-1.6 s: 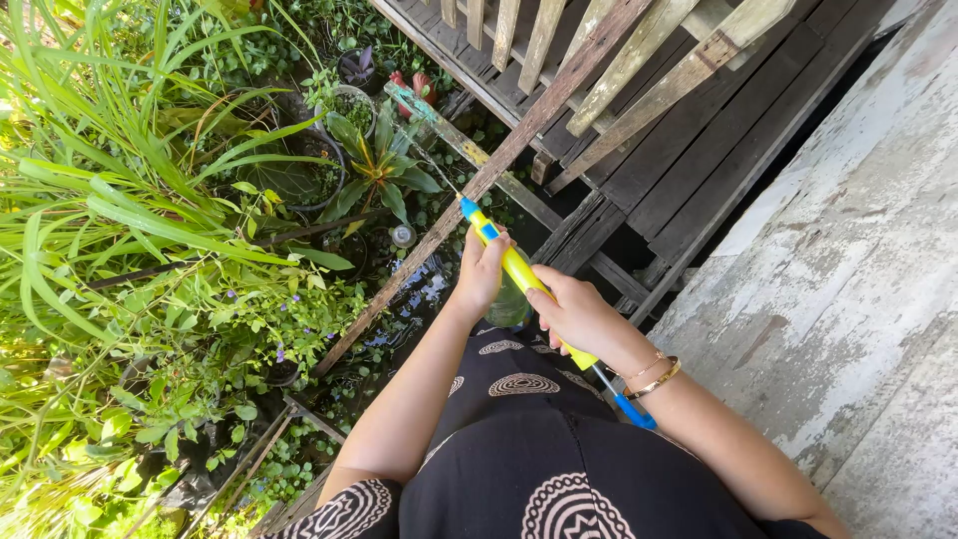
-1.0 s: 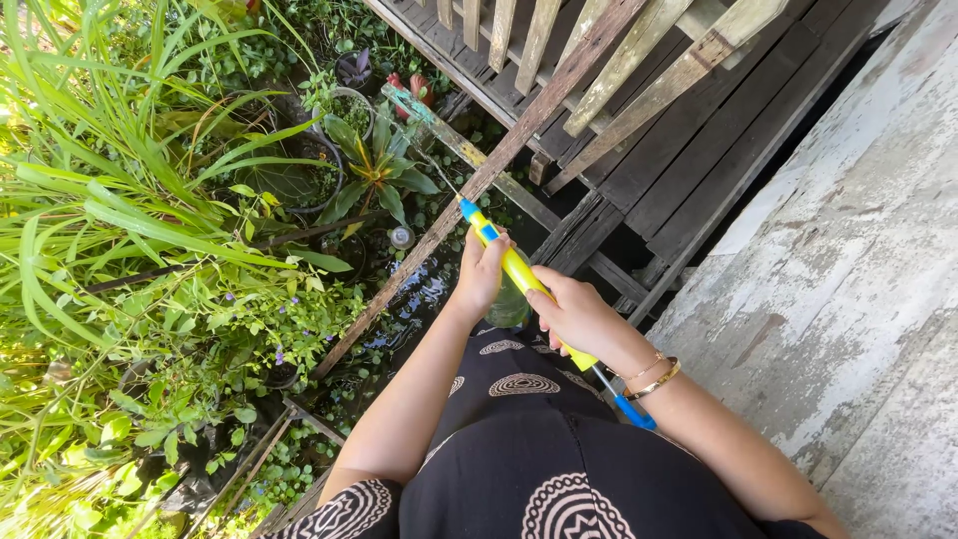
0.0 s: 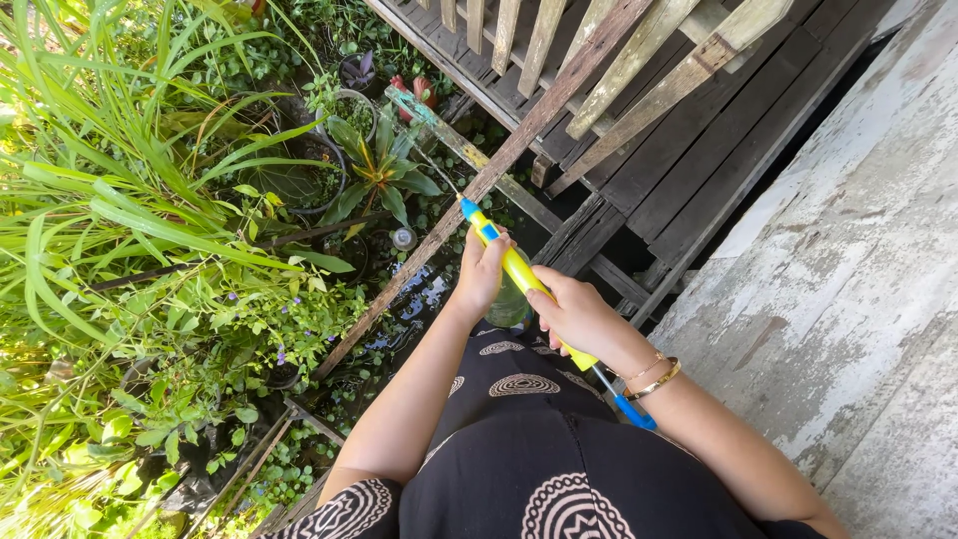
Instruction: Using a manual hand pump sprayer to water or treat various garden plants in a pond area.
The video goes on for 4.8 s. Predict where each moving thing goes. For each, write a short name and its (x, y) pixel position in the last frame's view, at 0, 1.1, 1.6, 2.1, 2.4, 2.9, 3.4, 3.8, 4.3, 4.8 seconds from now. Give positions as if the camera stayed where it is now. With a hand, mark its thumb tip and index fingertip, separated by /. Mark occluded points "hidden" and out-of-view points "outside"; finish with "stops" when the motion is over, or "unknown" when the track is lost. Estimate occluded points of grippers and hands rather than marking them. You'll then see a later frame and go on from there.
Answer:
yellow and blue pump sprayer with bottle: (527, 281) (456, 272) (416, 243) (381, 220) (399, 215) (403, 225) (385, 231) (366, 234) (372, 247) (375, 242)
left hand: (507, 232)/(505, 231) (420, 249)/(413, 235) (373, 233)/(369, 229) (311, 245)/(309, 244) (330, 248)/(328, 249) (342, 255)/(337, 256) (324, 254)/(317, 257) (299, 269)/(299, 269) (314, 280)/(313, 283) (316, 277)/(313, 279)
right hand: (530, 293)/(534, 275) (460, 293)/(466, 273) (435, 251)/(438, 233) (487, 125)/(521, 142) (503, 90)/(533, 109) (470, 127)/(500, 149) (450, 133)/(479, 160) (458, 89)/(487, 122) (476, 87)/(501, 118) (443, 121)/(474, 147)

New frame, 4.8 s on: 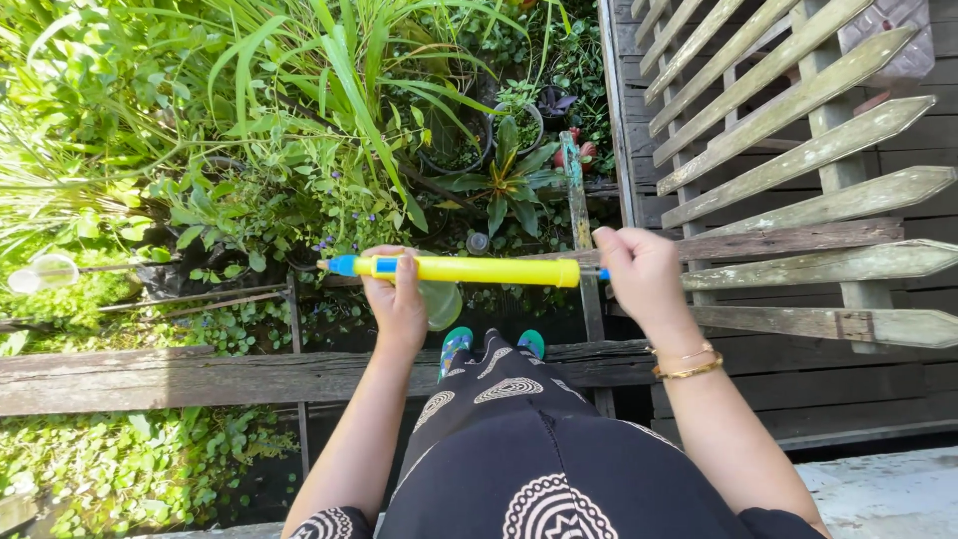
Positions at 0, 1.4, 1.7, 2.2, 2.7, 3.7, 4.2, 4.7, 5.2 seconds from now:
yellow and blue pump sprayer with bottle: (465, 269) (450, 265) (465, 272) (439, 267) (434, 274) (418, 284) (350, 342) (314, 373) (269, 391)
left hand: (401, 255)/(395, 253) (385, 252)/(382, 249) (408, 253)/(398, 249) (376, 253)/(369, 250) (371, 265)/(368, 263) (356, 274)/(346, 273) (301, 319)/(294, 317) (268, 331)/(268, 323) (212, 348)/(228, 336)
right hand: (597, 232)/(601, 269) (625, 222)/(626, 262) (572, 243)/(584, 280) (589, 227)/(599, 265) (604, 221)/(611, 259) (516, 238)/(532, 272) (387, 338)/(388, 330) (271, 379)/(269, 369) (231, 395)/(225, 381)

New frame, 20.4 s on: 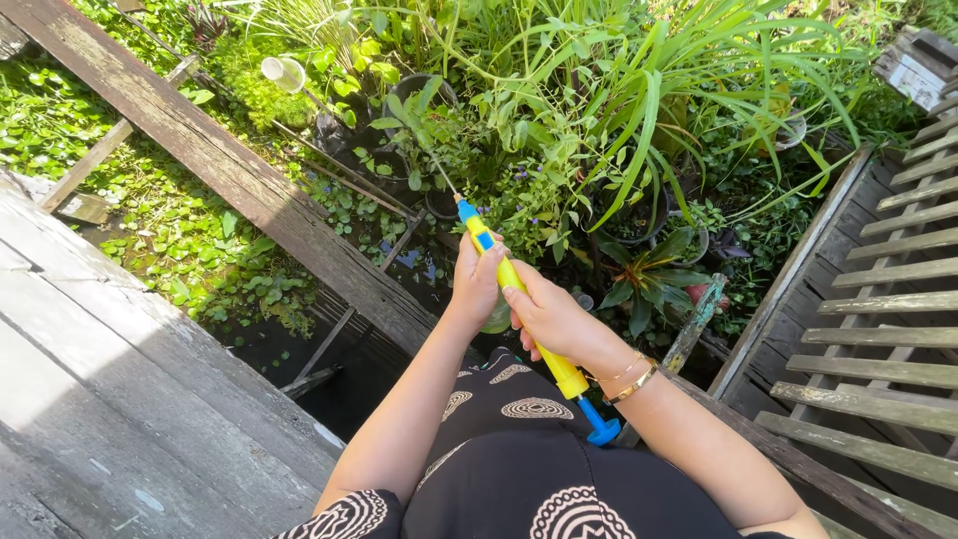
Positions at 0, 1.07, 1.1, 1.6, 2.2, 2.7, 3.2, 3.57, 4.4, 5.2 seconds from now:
yellow and blue pump sprayer with bottle: (522, 305) (529, 320) (530, 320) (533, 321) (530, 320) (529, 321) (529, 319) (528, 318) (531, 315) (545, 319)
left hand: (500, 247)/(500, 242) (506, 265)/(507, 261) (507, 265)/(508, 261) (510, 268)/(511, 264) (505, 267)/(507, 263) (505, 265)/(506, 261) (504, 264)/(506, 259) (503, 262)/(505, 258) (509, 260)/(511, 256) (529, 261)/(531, 256)
right hand: (509, 290)/(507, 265) (512, 305)/(513, 285) (513, 305)/(514, 285) (516, 308)/(519, 288) (512, 306)/(517, 285) (512, 306)/(515, 285) (510, 304)/(513, 283) (511, 302)/(514, 282) (515, 300)/(518, 278) (532, 303)/(535, 282)

